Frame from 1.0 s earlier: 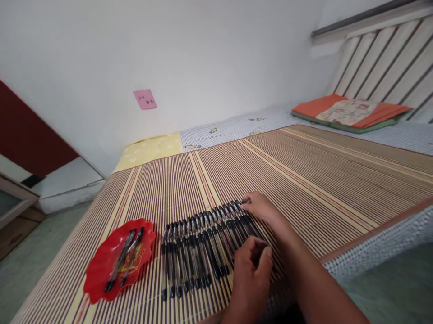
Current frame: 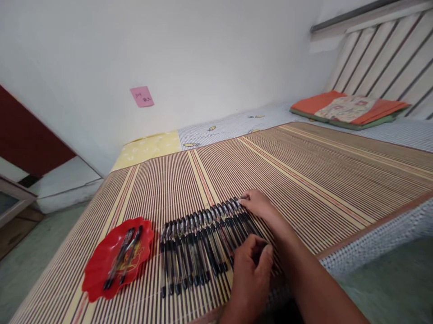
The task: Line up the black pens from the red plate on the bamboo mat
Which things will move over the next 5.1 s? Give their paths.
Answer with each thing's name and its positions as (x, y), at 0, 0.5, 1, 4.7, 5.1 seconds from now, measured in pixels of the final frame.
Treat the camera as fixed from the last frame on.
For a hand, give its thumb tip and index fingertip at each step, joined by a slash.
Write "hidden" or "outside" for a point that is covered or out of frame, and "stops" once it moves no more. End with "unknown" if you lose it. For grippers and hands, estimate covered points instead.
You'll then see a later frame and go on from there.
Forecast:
black gel pen: (132, 254) (132, 254) (132, 254) (124, 254) (148, 256)
clear and black pen cap: hidden hidden hidden (132, 238) (151, 220)
left hand: (271, 248)/(271, 258) (321, 304)/(298, 317) outside (135, 254)/(129, 261) (159, 246)/(150, 256)
right hand: (240, 201)/(242, 203) (259, 190)/(258, 196) (275, 252)/(269, 244) unknown

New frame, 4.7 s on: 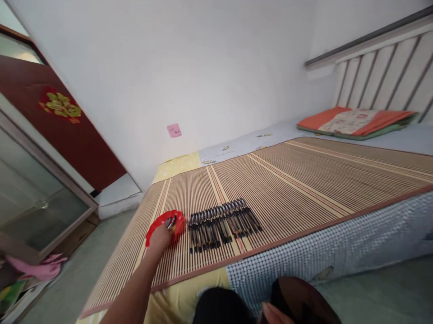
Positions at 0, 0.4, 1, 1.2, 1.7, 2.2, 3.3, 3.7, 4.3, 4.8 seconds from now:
black gel pen: (170, 224) (186, 217) (242, 203) (244, 208) (239, 207) (237, 211) (236, 220) (241, 214) (238, 224) (261, 214)
clear and black pen cap: (173, 219) (187, 202) (243, 193) (257, 188) (250, 196) (248, 196) (247, 197) (260, 191) (244, 202) (259, 197)
left hand: (175, 230)/(172, 232) (191, 217)/(186, 223) (246, 203)/(242, 206) (247, 204)/(243, 211) (243, 207)/(239, 206) (241, 202)/(240, 210) (239, 203)/(242, 214) (242, 210)/(241, 221) (235, 205)/(232, 209) (234, 202)/(234, 204)

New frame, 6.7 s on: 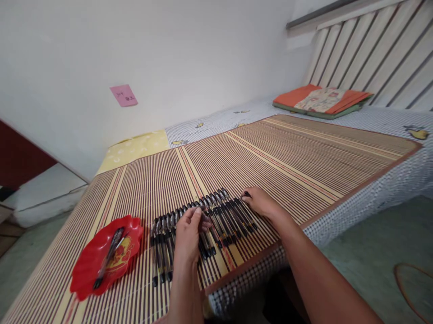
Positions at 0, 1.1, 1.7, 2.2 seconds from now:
clear and black pen cap: (246, 194) (213, 201) (231, 188) (233, 189)
left hand: (204, 208)/(203, 212) (221, 210)/(213, 212) (195, 206)/(193, 207) (194, 206)/(193, 208)
right hand: (242, 197)/(243, 200) (215, 203)/(216, 199) (232, 188)/(231, 189) (233, 188)/(233, 190)

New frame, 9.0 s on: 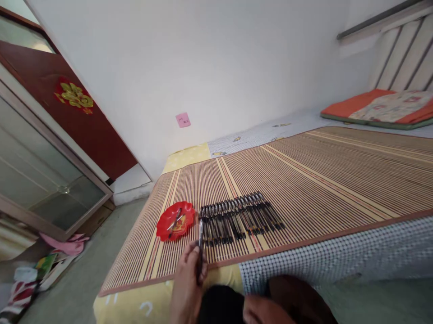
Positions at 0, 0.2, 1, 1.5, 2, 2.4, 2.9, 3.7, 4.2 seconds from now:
black gel pen: (200, 249) (231, 272) (270, 300) (263, 305) (274, 309) (268, 309) (271, 317) (273, 321) (277, 296)
clear and black pen cap: (201, 229) (230, 248) (288, 274) (284, 284) (289, 283) (290, 282) (289, 285) (291, 275) (310, 265)
left hand: (200, 245)/(200, 243) (235, 269)/(231, 267) (270, 300)/(267, 300) unknown

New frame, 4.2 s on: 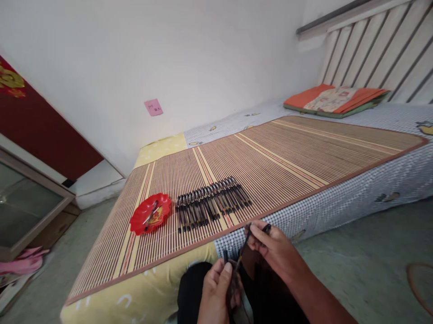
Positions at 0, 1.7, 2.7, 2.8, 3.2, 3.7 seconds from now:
black gel pen: (239, 259) (248, 191) stops
clear and black pen cap: (266, 229) (247, 177) (254, 182) (258, 177) (255, 196) (246, 199)
right hand: (249, 224)/(249, 232) (244, 183)/(247, 184) (251, 184)/(251, 186) (252, 180)/(253, 183) (257, 193)/(253, 196) (251, 197)/(244, 200)

